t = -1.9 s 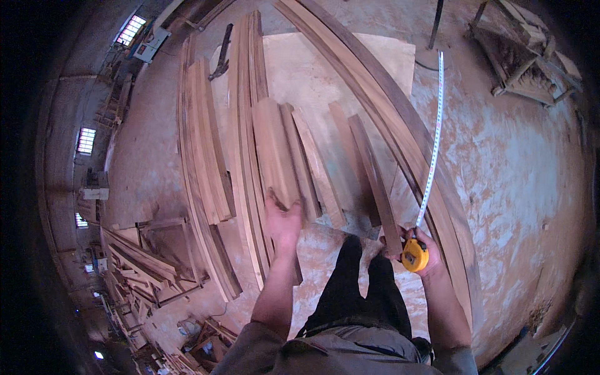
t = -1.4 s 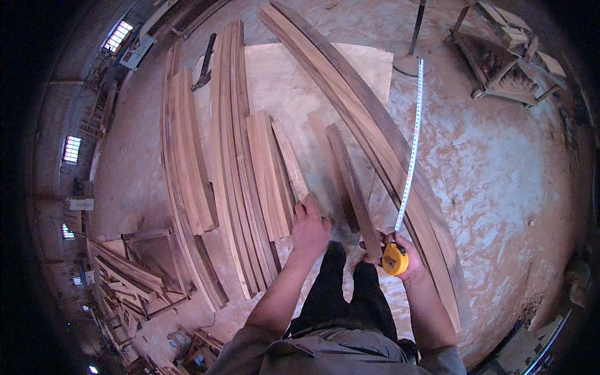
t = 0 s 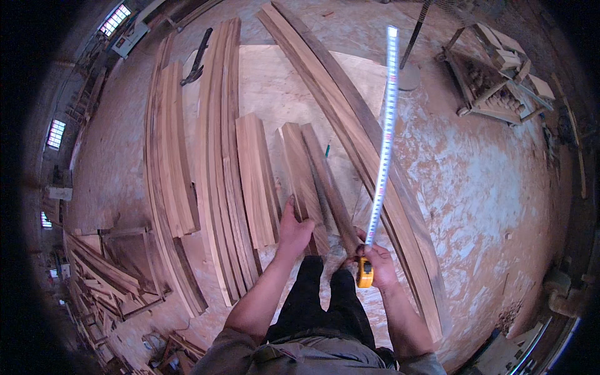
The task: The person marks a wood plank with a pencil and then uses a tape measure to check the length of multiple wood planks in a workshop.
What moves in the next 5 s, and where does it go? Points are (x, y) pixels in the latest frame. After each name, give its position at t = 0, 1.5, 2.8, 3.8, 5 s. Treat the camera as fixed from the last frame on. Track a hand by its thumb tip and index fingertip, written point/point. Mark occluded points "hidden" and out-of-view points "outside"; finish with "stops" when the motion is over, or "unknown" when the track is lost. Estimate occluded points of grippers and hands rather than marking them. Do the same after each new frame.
yellow tape measure: (365, 273) (376, 298) (327, 312) outside outside
bundle of short wood planks: (257, 180) (256, 171) (280, 294) outside outside
short dark wood plank: (330, 187) (317, 183) (317, 183) hidden hidden
left hand: (312, 219)/(293, 194) (275, 194)/(236, 180) (294, 332)/(283, 296) outside outside
right hand: (364, 249)/(357, 239) (381, 274)/(371, 277) (314, 292)/(306, 290) outside outside

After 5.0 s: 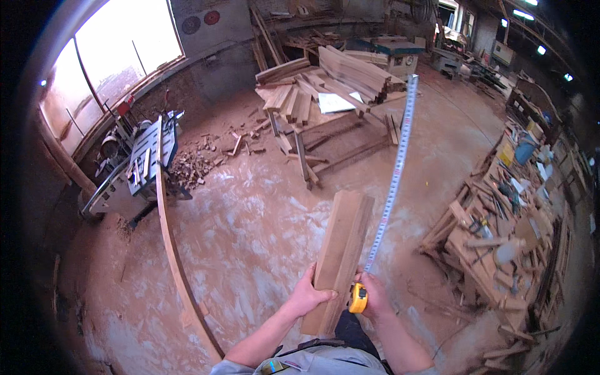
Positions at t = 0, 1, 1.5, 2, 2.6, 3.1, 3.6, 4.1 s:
yellow tape measure: (357, 297) (333, 138) (338, 116) (330, 112) (325, 110) (320, 112) (318, 116) (316, 116)
bundle of short wood planks: (338, 260) (308, 115) (301, 101) (301, 99) (301, 100) (305, 102) stops
short light wood plank: hidden hidden hidden hidden (315, 101) (291, 111) stops
left hand: (336, 295)/(322, 263) (310, 128)/(294, 120) (300, 113)/(288, 108) (302, 111)/(291, 106) (318, 110)/(305, 105) (293, 113)/(289, 116) (287, 115)/(288, 120) (286, 115)/(287, 118)
right hand: (363, 274)/(355, 281) (331, 128)/(327, 132) (333, 111)/(332, 113) (325, 108)/(324, 110) (322, 105)/(319, 108) (316, 106)/(315, 109) stops

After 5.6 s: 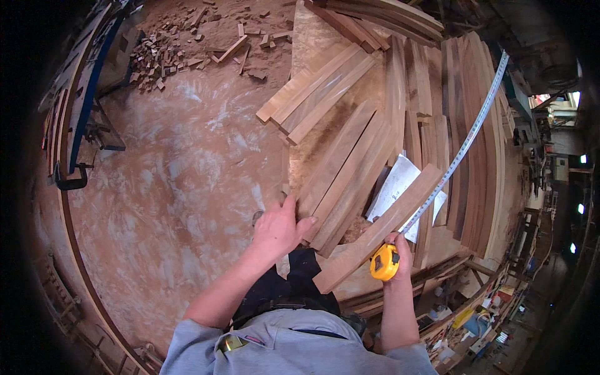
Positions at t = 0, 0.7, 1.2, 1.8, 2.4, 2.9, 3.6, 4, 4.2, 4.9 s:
yellow tape measure: (384, 262) (383, 263) (378, 262) (386, 257) (380, 242) (394, 236) (251, 333) outside outside outside
short light wood plank: (380, 228) (379, 232) (373, 228) (374, 229) (373, 212) (279, 237) outside outside outside outside
short light wood plank: (335, 159) (298, 140) (329, 159) (330, 165) (330, 165) (330, 165) hidden hidden hidden hidden
left hand: (310, 221)/(290, 198) (251, 179)/(255, 188) (284, 214)/(288, 207) (287, 232)/(276, 212) (340, 267)/(330, 241) (276, 300)/(286, 287) outside outside outside outside
right hand: (400, 234)/(389, 241) (402, 233)/(388, 241) (394, 233)/(382, 239) (399, 226)/(388, 239) (392, 208)/(380, 219) (403, 204)/(394, 215) (223, 322)/(232, 333) (176, 374)/outside outside outside

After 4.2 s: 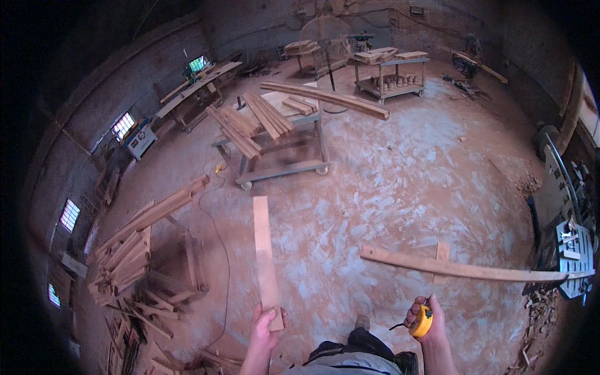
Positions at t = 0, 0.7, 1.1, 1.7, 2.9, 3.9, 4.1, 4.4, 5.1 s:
yellow tape measure: (421, 321) (367, 216) (371, 196) (379, 174) (330, 165) (348, 346) (377, 355) (413, 365) (505, 351)
short light wood plank: (266, 262) (263, 157) (291, 124) (303, 118) hidden hidden hidden hidden hidden
left hand: (273, 311)/(274, 303) (257, 180)/(261, 181) (291, 134)/(294, 137) (310, 123)/(309, 129) (329, 137)/(328, 144) (440, 235)/(445, 233) (439, 291)/(443, 290) (426, 352)/(422, 351) (511, 343)/(506, 353)
right hand: (433, 295)/(421, 302) (379, 200)/(367, 202) (383, 186)/(373, 186) (393, 168)/(382, 165) (351, 162)/(350, 161) (353, 357)/(358, 355) (385, 363)/(388, 360) (421, 368)/(426, 367) (505, 351)/(514, 352)

